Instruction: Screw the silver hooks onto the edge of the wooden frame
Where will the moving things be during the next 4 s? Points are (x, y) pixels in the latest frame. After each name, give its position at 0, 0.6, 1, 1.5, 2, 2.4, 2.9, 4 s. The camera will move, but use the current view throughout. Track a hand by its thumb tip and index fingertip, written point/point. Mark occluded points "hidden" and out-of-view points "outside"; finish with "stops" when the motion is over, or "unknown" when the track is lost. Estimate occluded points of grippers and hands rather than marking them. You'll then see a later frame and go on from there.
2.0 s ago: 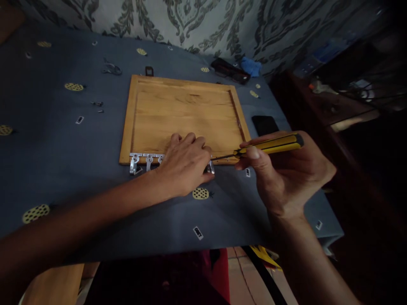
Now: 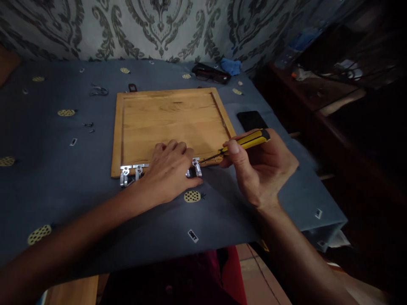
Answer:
yellow and black screwdriver: (237, 146) (255, 147) (254, 151) (261, 151) (259, 151) (260, 152) (247, 150) (220, 138)
left hand: (200, 178)/(190, 161) (169, 156)/(168, 153) (173, 177)/(169, 162) (190, 180)/(183, 162) (196, 180)/(186, 161) (199, 177)/(189, 161) stops
right hand: (224, 143)/(230, 148) (253, 139)/(249, 142) (252, 143)/(249, 145) (257, 142)/(251, 145) (252, 144)/(250, 145) (253, 144)/(251, 146) (240, 143)/(240, 146) (198, 143)/(210, 146)

